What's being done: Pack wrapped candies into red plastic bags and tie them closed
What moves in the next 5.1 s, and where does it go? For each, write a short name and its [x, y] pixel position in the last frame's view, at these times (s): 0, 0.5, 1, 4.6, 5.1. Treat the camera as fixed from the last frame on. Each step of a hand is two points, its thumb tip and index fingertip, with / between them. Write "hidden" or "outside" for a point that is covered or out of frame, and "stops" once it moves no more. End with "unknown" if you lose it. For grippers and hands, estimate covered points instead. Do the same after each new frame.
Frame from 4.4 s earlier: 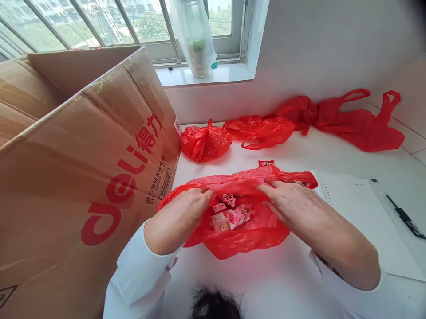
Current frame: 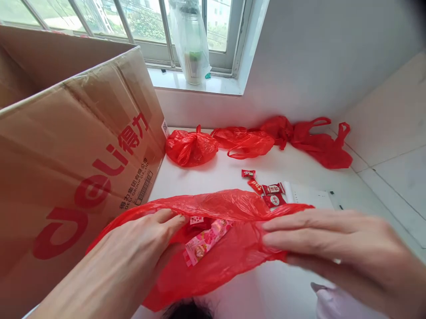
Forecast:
open red plastic bag with candies: [210, 244] [223, 242] [230, 232] hidden hidden
small red wrapped candy: [248, 174] [248, 175] [190, 314] hidden hidden
right hand: [284, 253]/[265, 253] [248, 176]/[247, 175] [217, 307]/[193, 286] [268, 169]/[269, 165] [273, 173]/[274, 170]

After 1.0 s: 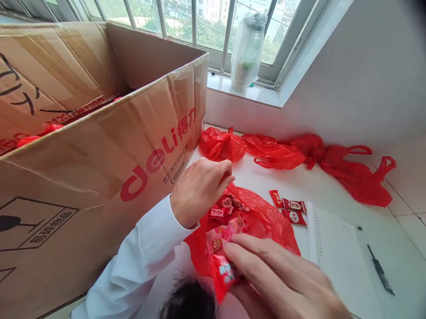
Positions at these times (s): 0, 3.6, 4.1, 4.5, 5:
open red plastic bag with candies: [246, 229] hidden hidden hidden [238, 235]
cream and maroon candy packet: hidden [306, 171] [311, 173] [303, 172] [271, 184]
right hand: [249, 275]/[228, 252] [307, 176]/[307, 173] [314, 180]/[313, 178] [310, 178]/[310, 178] [292, 205]/[275, 199]

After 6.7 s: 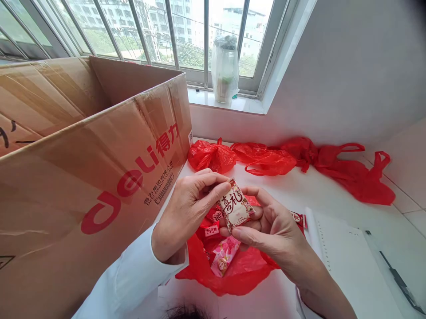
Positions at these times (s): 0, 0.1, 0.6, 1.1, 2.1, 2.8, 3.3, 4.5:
cream and maroon candy packet: [235, 206] [236, 207] [234, 205] [235, 208] [236, 198] [237, 195] [239, 196] [245, 195]
left hand: [233, 185]/[236, 192] [234, 185]/[236, 192] [232, 185]/[235, 193] [234, 187]/[238, 192] [242, 194]/[235, 204] [243, 200]/[231, 210] [240, 186]/[228, 207] [252, 199]/[249, 190]
right hand: [233, 228]/[236, 194] [234, 229]/[237, 194] [234, 229]/[234, 194] [236, 210]/[225, 202] [244, 198]/[231, 202] [244, 198]/[230, 199] [243, 193]/[228, 193] [247, 188]/[246, 212]

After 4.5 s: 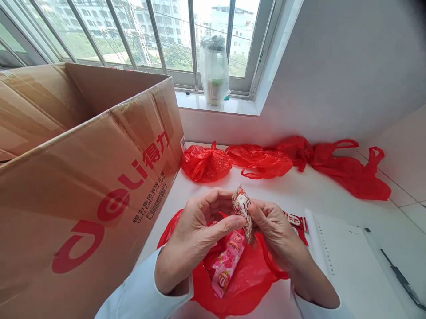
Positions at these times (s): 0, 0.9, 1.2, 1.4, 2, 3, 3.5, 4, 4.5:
cream and maroon candy packet: [242, 211] [232, 213] [233, 212] [230, 211] [231, 206] [230, 206] [238, 204] [237, 208] [237, 211]
left hand: [250, 218]/[247, 206] [241, 217]/[231, 206] [243, 215]/[235, 196] [237, 208]/[242, 191] [237, 212]/[241, 198] [238, 216]/[242, 201] [238, 214]/[240, 197] [237, 216]/[237, 194] [231, 209]/[241, 202]
right hand: [245, 204]/[245, 228] [239, 209]/[238, 220] [245, 201]/[242, 224] [240, 209]/[232, 221] [242, 210]/[232, 215] [246, 212]/[242, 197] [250, 209]/[243, 196] [256, 207]/[243, 202] [248, 216]/[241, 202]

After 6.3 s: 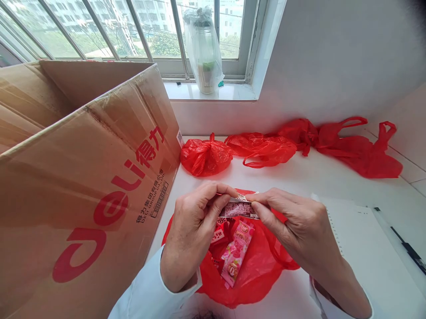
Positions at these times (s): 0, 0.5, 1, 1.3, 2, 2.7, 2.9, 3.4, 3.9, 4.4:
left hand: [230, 196]/[239, 199] [231, 196]/[240, 189] [247, 210]/[243, 192] [246, 213]/[245, 196] [239, 216]/[244, 201] [237, 213]/[244, 202] [237, 215]/[245, 204] [237, 216]/[244, 204] [239, 214]/[244, 201] [241, 215]/[243, 198]
right hand: [258, 205]/[247, 208] [261, 205]/[250, 206] [262, 203]/[251, 205] [262, 203]/[251, 207] [261, 205]/[247, 205] [261, 205]/[246, 205] [260, 206]/[247, 206] [260, 206]/[245, 203] stops

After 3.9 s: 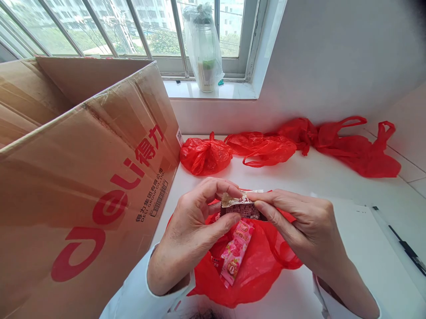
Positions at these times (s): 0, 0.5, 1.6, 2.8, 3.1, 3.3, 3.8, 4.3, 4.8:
left hand: [240, 213]/[245, 200] [242, 214]/[244, 197] [247, 211]/[245, 192] [234, 198]/[245, 189] [232, 198]/[243, 187] [233, 199]/[245, 188] [235, 200]/[245, 187] [235, 200]/[244, 189] [243, 206]/[245, 188]

